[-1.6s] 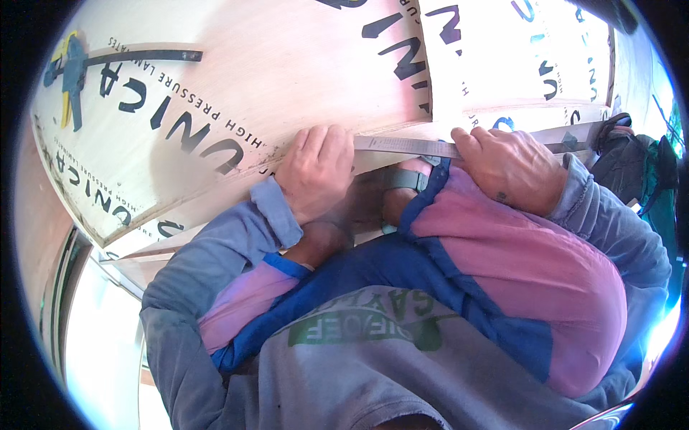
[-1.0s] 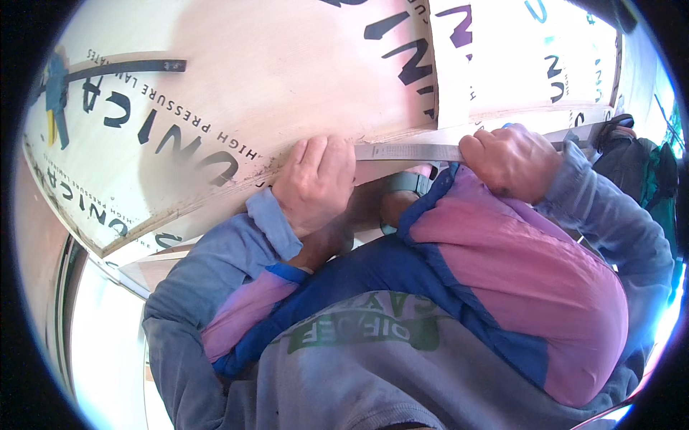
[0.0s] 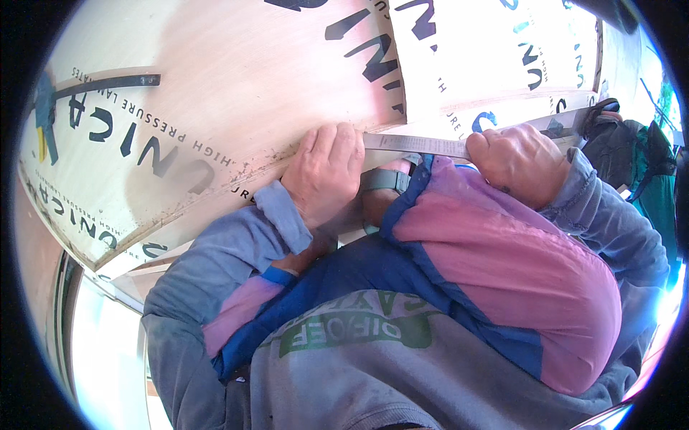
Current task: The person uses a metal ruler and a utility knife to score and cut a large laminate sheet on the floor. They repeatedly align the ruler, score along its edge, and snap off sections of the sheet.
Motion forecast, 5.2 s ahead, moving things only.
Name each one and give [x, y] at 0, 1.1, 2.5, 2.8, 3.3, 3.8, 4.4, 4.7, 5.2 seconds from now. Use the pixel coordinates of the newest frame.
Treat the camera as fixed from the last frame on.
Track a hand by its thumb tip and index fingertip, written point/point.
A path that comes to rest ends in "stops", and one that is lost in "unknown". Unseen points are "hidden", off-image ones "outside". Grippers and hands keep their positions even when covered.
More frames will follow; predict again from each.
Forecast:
long metal ruler: [456, 148] [456, 133] [535, 52] [498, 17] outside [512, 5] [550, 43] [551, 47] [478, 158]
left hand: [348, 160]/[354, 131] [359, 156]/[361, 128] [396, 127]/[384, 110] [399, 122]/[390, 116] [392, 109]/[381, 107] [378, 113]/[382, 103] [395, 125]/[388, 123] [383, 78]/[365, 68] [357, 143]/[371, 119]
right hand: [479, 158]/[486, 154] [477, 131]/[480, 130] [522, 75]/[505, 82] [492, 67]/[476, 75] [451, 63]/[432, 74] [491, 64]/[459, 77] [540, 54]/[494, 60] [538, 52]/[496, 61] [511, 176]/[500, 156]

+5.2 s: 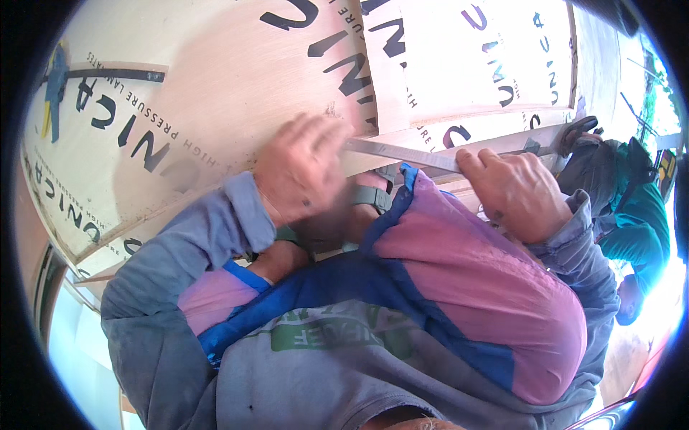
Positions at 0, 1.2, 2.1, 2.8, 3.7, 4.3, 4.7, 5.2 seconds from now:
long metal ruler: [448, 162] [473, 145] [472, 51] outside outside outside outside outside
left hand: [333, 152]/[346, 129] [347, 121]/[346, 99] outside outside outside outside outside outside
right hand: [482, 180]/[470, 161] [486, 163]/[493, 168] [480, 67]/[469, 49] outside outside [410, 2]/outside [377, 11]/outside outside

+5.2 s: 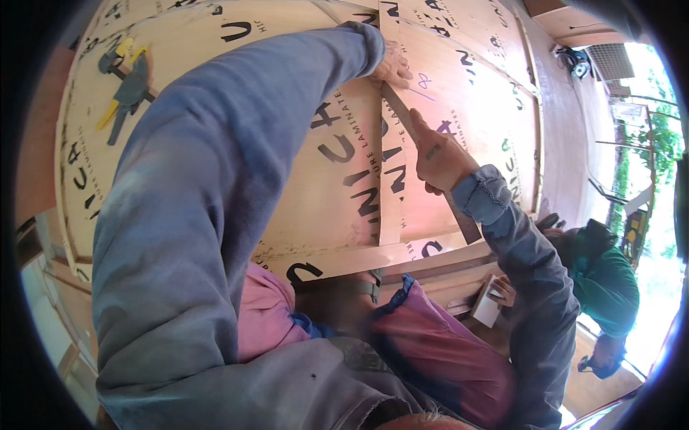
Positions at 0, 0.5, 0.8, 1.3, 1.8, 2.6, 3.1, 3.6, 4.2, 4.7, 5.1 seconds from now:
long metal ruler: [418, 137] [411, 141] [395, 147] [407, 154] [391, 160] [391, 181] [396, 211] [393, 213] [386, 220] [393, 258] [393, 262]
left hand: [388, 78]/[406, 86] [376, 86]/[398, 87] [379, 84]/[397, 85] [381, 99]/[405, 101] [381, 97]/[397, 95] [383, 127]/[403, 124] [379, 147]/[401, 135] [379, 148]/[400, 140] [387, 151]/[393, 149] [378, 189]/[391, 184] [369, 190]/[396, 191]
right hand: [419, 158]/[417, 123] [415, 175]/[413, 125] [395, 182]/[402, 135] [413, 190]/[411, 142] [390, 204]/[400, 156] [379, 229]/[399, 178] [393, 269]/[407, 210] [392, 257]/[403, 211] [382, 268]/[396, 222] [360, 315]/[404, 264] [364, 317]/[405, 266]

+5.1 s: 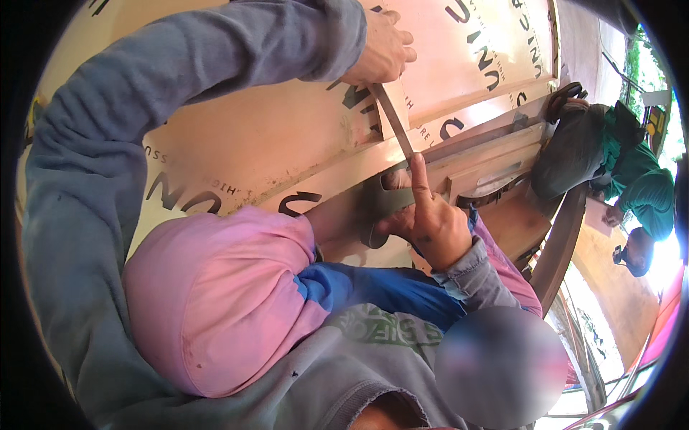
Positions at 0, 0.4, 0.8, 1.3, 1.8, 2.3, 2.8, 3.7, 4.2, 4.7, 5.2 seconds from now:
long metal ruler: [409, 154] [406, 154] [418, 190] [434, 203] [485, 215] [600, 208] [596, 233] [599, 164] [505, 36] outside outside
left hand: [353, 70]/[390, 62] [361, 81]/[386, 68] [374, 108]/[391, 94] [379, 121]/[389, 103] [385, 115]/[411, 96] [366, 137]/[373, 125] [322, 128]/[323, 122] [368, 62]/outside outside outside outside
right hand: [390, 229]/[425, 158] [393, 226]/[421, 160] [425, 241]/[425, 186] [446, 264]/[444, 200] [501, 257]/[501, 204] [592, 274]/[615, 221] [593, 270]/[613, 214] [592, 262]/[615, 204] [528, 84]/[508, 23] [465, 11]/outside outside

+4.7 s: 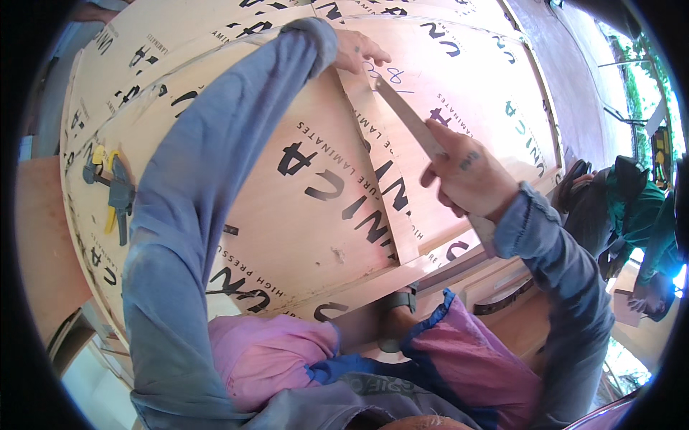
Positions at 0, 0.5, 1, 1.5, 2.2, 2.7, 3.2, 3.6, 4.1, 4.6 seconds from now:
long metal ruler: [433, 148] [425, 129] [425, 125] [413, 135] [411, 154] [400, 157] [410, 176] [400, 180] [404, 226] [404, 245]
left hand: [357, 68]/[386, 62] [371, 76]/[383, 77] [369, 69]/[379, 67] [361, 75]/[376, 79] [340, 107]/[374, 88] [346, 108]/[372, 92] [342, 109]/[371, 97] [341, 111]/[365, 99] [341, 129]/[368, 121] [345, 136]/[373, 130]
right hand: [444, 161]/[429, 128] [422, 144]/[410, 122] [422, 134]/[414, 116] [420, 154]/[412, 119] [424, 188]/[418, 144] [417, 201]/[412, 151] [421, 210]/[420, 189] [407, 206]/[414, 203] [429, 283]/[431, 273] [428, 294]/[427, 285]

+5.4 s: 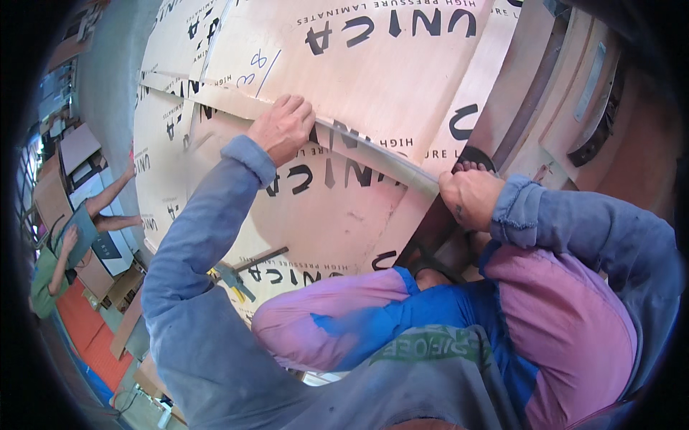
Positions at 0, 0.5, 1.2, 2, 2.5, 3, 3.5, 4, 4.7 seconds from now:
long metal ruler: [407, 169] [441, 189] [453, 197] [467, 203] [482, 195] [489, 197] [521, 114] [518, 107] [511, 81]
thin pale tape strip: hidden hidden hidden hidden hidden hidden [292, 99] [305, 114] [225, 102]
left hand: [299, 133]/[307, 113] [330, 150]/[335, 131] [356, 153]/[365, 138] [381, 165]/[391, 144] [384, 160]/[394, 146] [395, 170]/[412, 147] [366, 143]/[367, 125] [416, 161]/[419, 147] [193, 111]/[188, 116]
right hand: [454, 198]/[457, 175] [491, 239]/[489, 219] [492, 245]/[480, 195] [503, 250]/[507, 229] [511, 224]/[515, 212] [526, 238]/[524, 230] [563, 168]/[565, 180] [554, 151]/[561, 162] [547, 125]/[557, 145]

